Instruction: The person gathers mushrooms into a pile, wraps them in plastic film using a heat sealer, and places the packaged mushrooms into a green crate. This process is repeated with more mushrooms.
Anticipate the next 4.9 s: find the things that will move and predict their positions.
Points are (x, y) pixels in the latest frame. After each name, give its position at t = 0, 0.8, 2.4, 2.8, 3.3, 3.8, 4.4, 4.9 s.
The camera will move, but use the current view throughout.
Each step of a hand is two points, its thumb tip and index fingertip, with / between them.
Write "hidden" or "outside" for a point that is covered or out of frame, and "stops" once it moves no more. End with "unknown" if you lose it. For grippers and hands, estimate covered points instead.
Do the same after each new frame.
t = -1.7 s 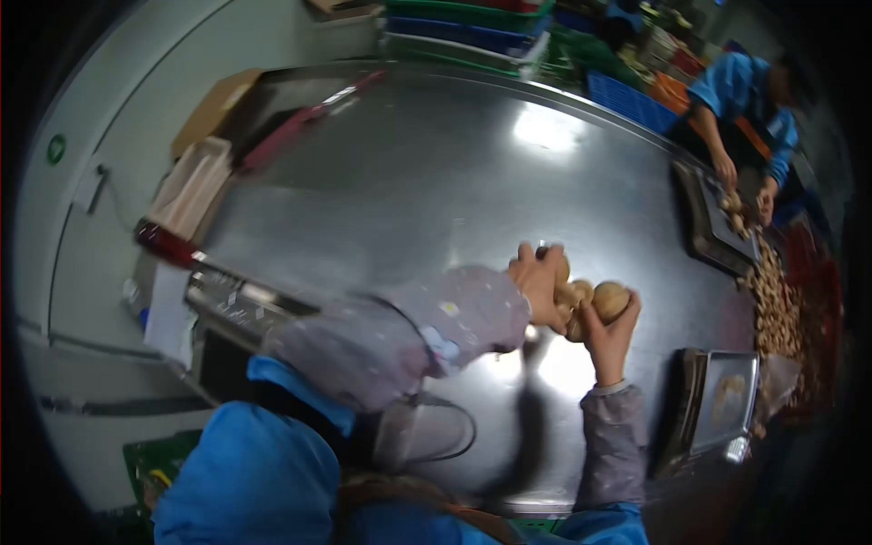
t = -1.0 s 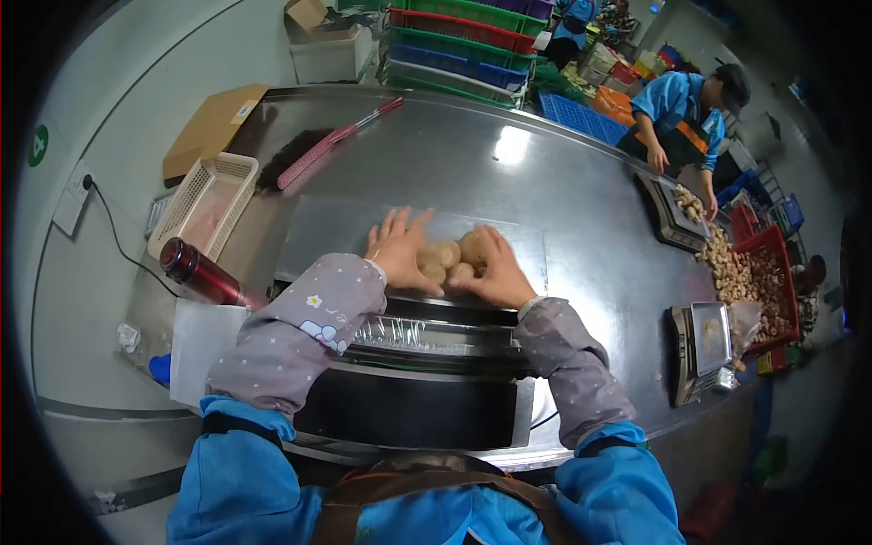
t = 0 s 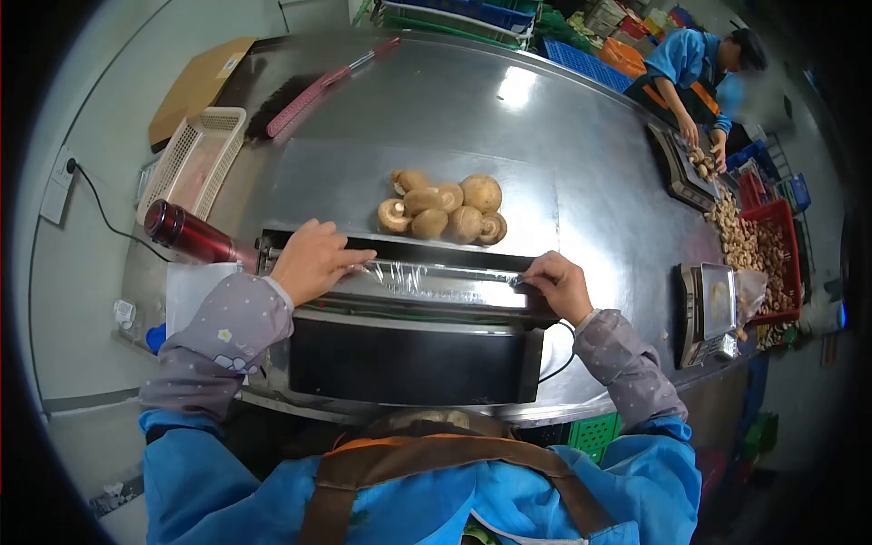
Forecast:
clear tray of brown mushrooms: (441, 210) (445, 207) (431, 383) (460, 494) (421, 494) (386, 491) hidden hidden
clear plastic wrapping film: (436, 283) (449, 200) (424, 278) stops
left hand: (343, 265)/(368, 256) (397, 160)/(396, 169) (386, 328)/(386, 337) (496, 460)/(519, 432) (450, 500)/(491, 482) (371, 525)/(382, 489) outside outside
right hand: (536, 284)/(531, 279) (495, 182)/(492, 189) (451, 380)/(456, 368) (444, 454)/(434, 459) outside/(350, 534) (421, 479)/(389, 443) outside outside

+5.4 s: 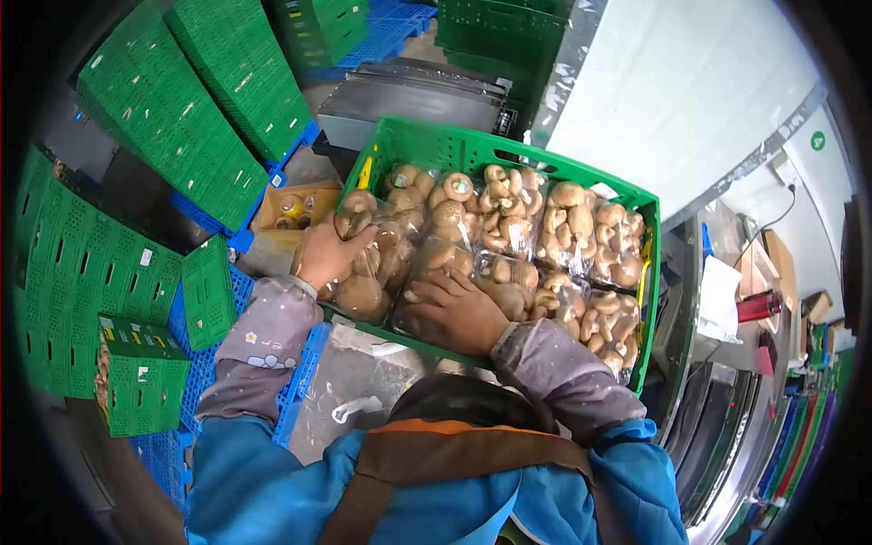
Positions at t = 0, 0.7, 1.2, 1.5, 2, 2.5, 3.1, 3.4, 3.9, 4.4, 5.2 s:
clear tray of brown mushrooms: (365, 259) (438, 292) hidden hidden hidden hidden hidden hidden hidden hidden hidden
left hand: (374, 230)/(352, 228) (405, 246)/(389, 207) (704, 414)/(706, 398) (722, 484)/(728, 473) (718, 499)/(721, 493) outside outside outside outside outside outside
right hand: (426, 330)/(415, 308) (444, 357)/(443, 328) (708, 519)/(715, 520) outside outside outside outside outside outside outside outside

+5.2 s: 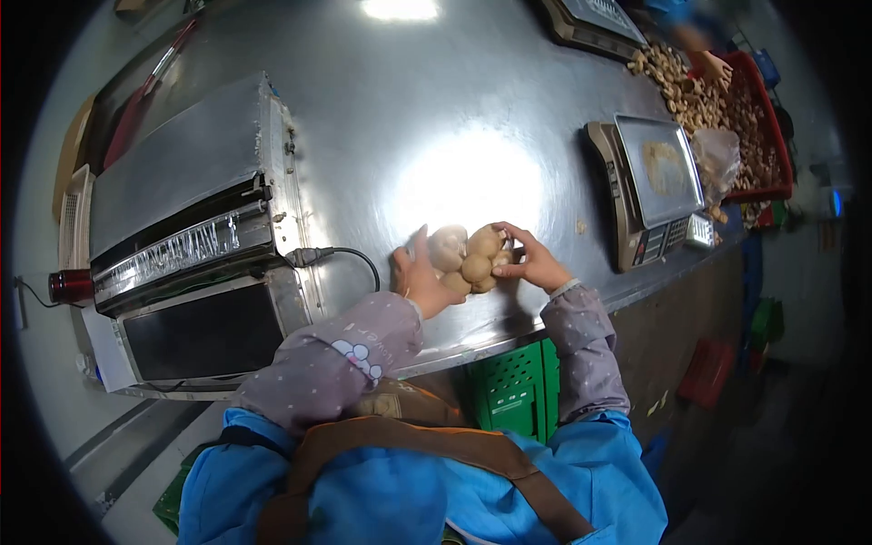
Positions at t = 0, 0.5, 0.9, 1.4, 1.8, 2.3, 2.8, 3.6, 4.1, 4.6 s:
clear tray of brown mushrooms: (466, 259) (228, 166) (145, 184) (129, 193) (129, 193) (137, 189) (181, 340) (183, 353) (157, 447) (160, 478)
clear plastic wrapping film: (181, 248) (181, 248) (181, 248) (184, 253) (86, 235) (187, 163) (186, 243) stops
left hand: (460, 297)/(421, 230) (210, 233)/(187, 129) (137, 228)/(136, 164) (111, 273)/(116, 260) unknown
right hand: (495, 272)/(502, 222) (258, 174)/(291, 103) (149, 191)/(173, 141) (218, 227)/(207, 221) (75, 130)/(85, 134) (163, 139)/(182, 147) (187, 293)/(232, 313) (237, 293)/(255, 310) (162, 415)/(165, 423) (146, 447)/(151, 437)

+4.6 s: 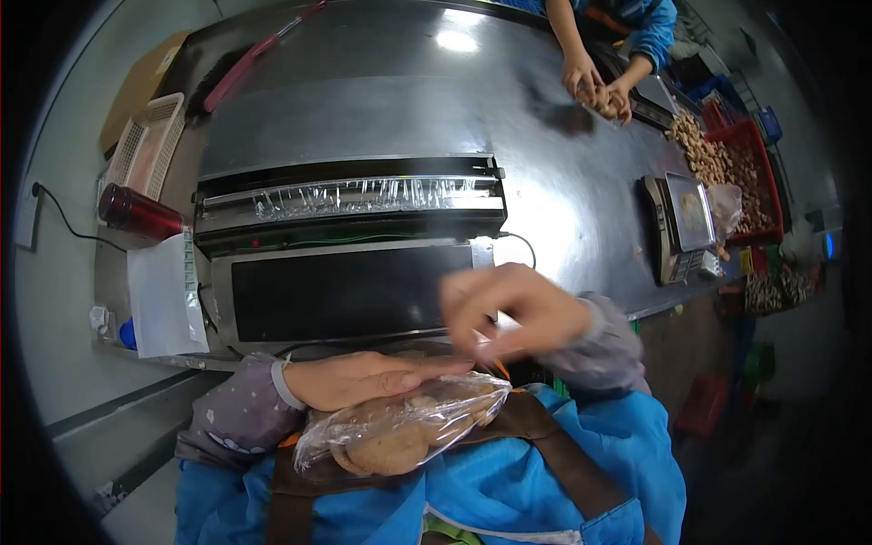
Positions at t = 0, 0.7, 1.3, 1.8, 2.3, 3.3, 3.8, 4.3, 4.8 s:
clear tray of brown mushrooms: (402, 426) (385, 432) (387, 446) (389, 451) (401, 446) (369, 429) (385, 414) (363, 378) (381, 366)
left hand: (418, 381)/(463, 367) (415, 369)/(448, 358) (416, 389)/(446, 385) (397, 401)/(418, 393) (400, 402)/(422, 386) (393, 390)/(426, 369) (403, 381)/(428, 390) (342, 372)/(399, 348) (321, 399)/(328, 369)
right hand: (458, 357)/(448, 350) (466, 438)/(453, 418) (462, 433)/(466, 426) (392, 432)/(396, 408) (386, 410)/(393, 386) (446, 437)/(447, 419) (413, 366)/(419, 363) (387, 364)/(342, 327) (408, 371)/(346, 334)

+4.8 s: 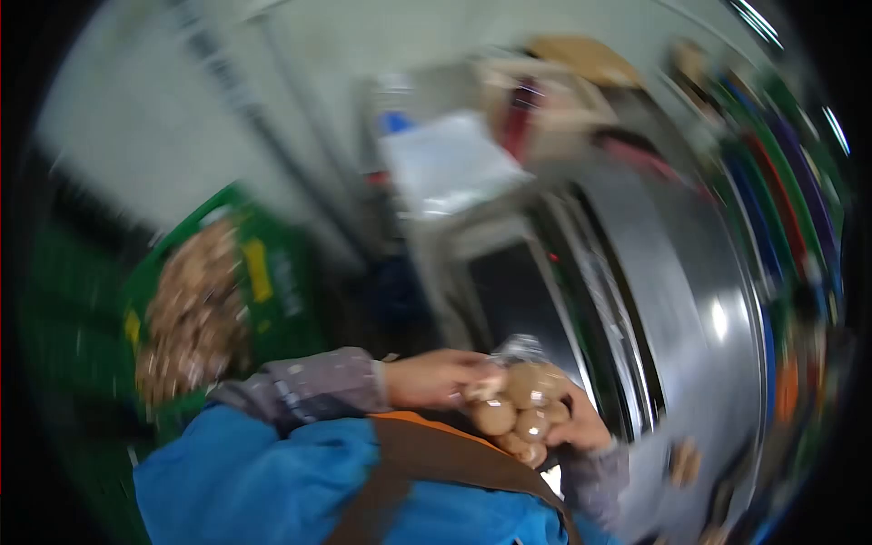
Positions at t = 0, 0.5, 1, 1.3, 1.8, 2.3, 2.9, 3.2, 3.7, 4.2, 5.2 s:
clear tray of brown mushrooms: (520, 406) (175, 316) (160, 309) (169, 308) hidden hidden hidden hidden hidden hidden hidden
clear tray of brown mushrooms: (684, 463) (684, 463) (684, 463) (684, 463) (684, 463) (684, 463) (717, 437) (715, 323) (677, 290) (677, 292) (675, 302)
left hand: (490, 370)/(503, 363) (151, 311)/(165, 302) (153, 293)/(151, 297) (160, 306)/(154, 296) (362, 362)/(396, 276) (690, 466)/(712, 419) (707, 435)/(730, 397) (696, 329)/(711, 281) (646, 289)/(675, 242) (653, 304)/(696, 271) (657, 306)/(691, 277)
right hand: (542, 432)/(532, 368) (300, 374)/(286, 323) (213, 314)/(202, 297) (231, 319)/(222, 302) (593, 462)/(615, 454) (697, 477)/(693, 477) (725, 452)/(716, 442) (739, 354)/(721, 346) (700, 306)/(709, 304) (675, 303)/(701, 282) (684, 271)/(693, 255)

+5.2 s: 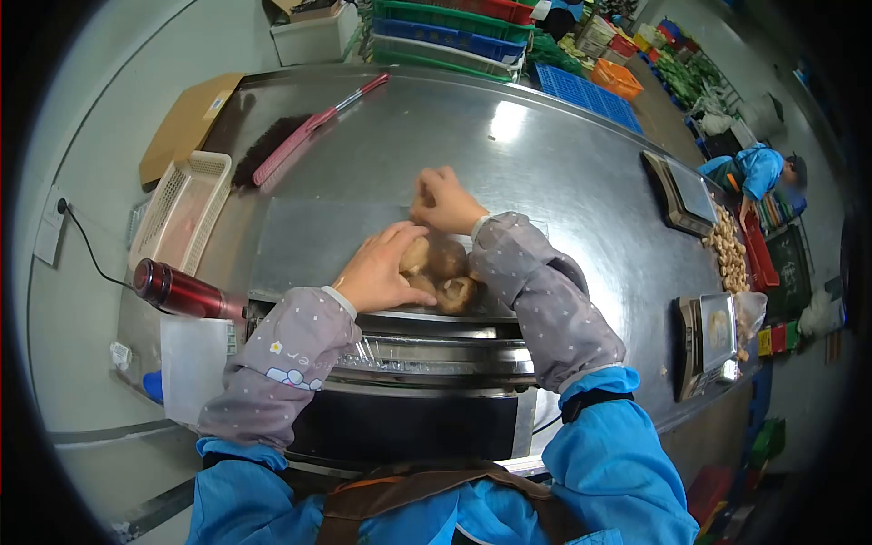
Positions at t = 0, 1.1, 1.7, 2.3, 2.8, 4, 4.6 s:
clear tray of brown mushrooms: (439, 271) (450, 276) (434, 276) (426, 276) (426, 276) (423, 438) (420, 450)
clear plastic wrapping film: (416, 357) (416, 357) (416, 357) (424, 347) (423, 256) (411, 352) (411, 352)
left hand: (427, 299)/(426, 229) (430, 300)/(438, 225) (412, 273)/(411, 220) (327, 339)/(349, 332) (263, 171)/(290, 166) (389, 406)/(366, 427) (327, 411)/(328, 431)
right hand: (420, 213)/(412, 184) (468, 280)/(476, 245) (465, 289)/(475, 249) (524, 349)/(519, 342) (627, 216)/(611, 205) (467, 408)/(490, 419) (510, 413)/(509, 428)

